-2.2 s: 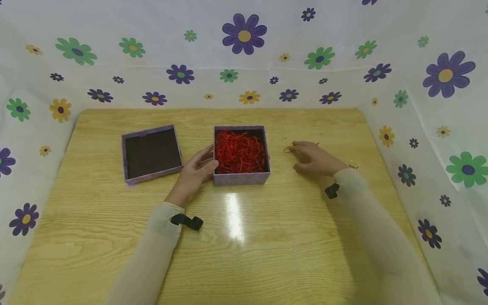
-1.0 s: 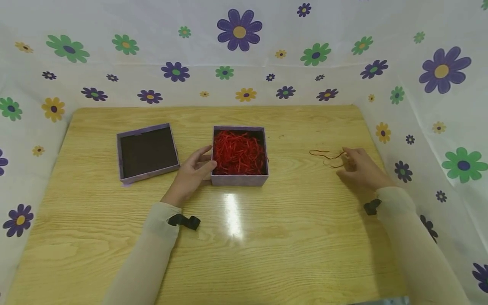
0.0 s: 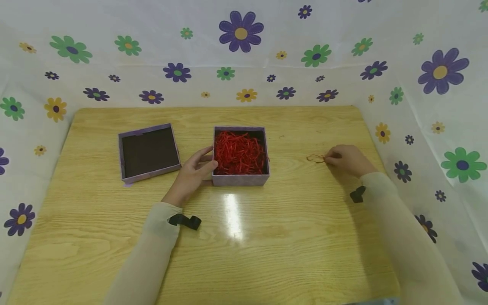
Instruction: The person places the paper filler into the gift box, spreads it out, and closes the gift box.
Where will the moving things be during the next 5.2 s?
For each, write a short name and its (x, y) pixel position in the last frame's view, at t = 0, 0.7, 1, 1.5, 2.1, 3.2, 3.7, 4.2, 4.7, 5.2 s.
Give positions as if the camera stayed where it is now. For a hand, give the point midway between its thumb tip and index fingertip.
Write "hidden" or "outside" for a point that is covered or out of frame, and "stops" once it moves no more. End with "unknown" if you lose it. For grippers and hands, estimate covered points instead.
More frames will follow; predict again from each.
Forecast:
red paper filler strands: (317, 158) (329, 146) (317, 142) (275, 135) hidden hidden hidden hidden hidden hidden
right hand: (324, 160) (335, 144) (321, 138) (280, 129) (243, 147) (271, 146) (268, 151) (258, 143) (267, 145) (268, 150)

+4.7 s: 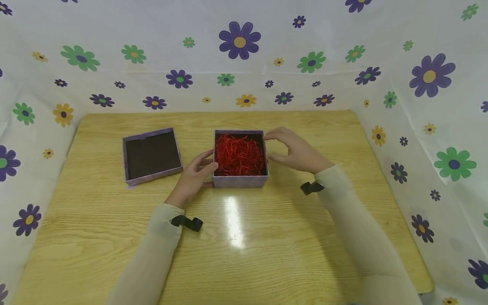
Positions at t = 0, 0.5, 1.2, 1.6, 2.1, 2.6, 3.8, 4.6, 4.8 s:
purple gift box lid with ribbon bow: (152, 156) (152, 156) (152, 156) (152, 156) (152, 156) (158, 154) (235, 136) (239, 120) (239, 120)
left hand: (218, 156) (218, 156) (208, 152) (144, 138) (128, 156) (137, 156) (206, 135) (214, 128) (213, 129)
right hand: (266, 147) (267, 152) (265, 153) (265, 153) (265, 153) (266, 154) (265, 131) (270, 125) (272, 124)

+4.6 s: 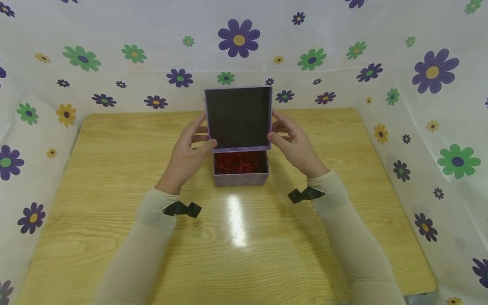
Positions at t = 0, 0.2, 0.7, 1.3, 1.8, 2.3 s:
purple gift box lid with ribbon bow: (239, 119) (239, 118) (242, 116) (241, 128) (239, 136) (240, 145)
left hand: (214, 127) (213, 128) (208, 125) (213, 130) (217, 146) (221, 154)
right hand: (270, 123) (271, 123) (274, 123) (269, 132) (268, 147) (268, 154)

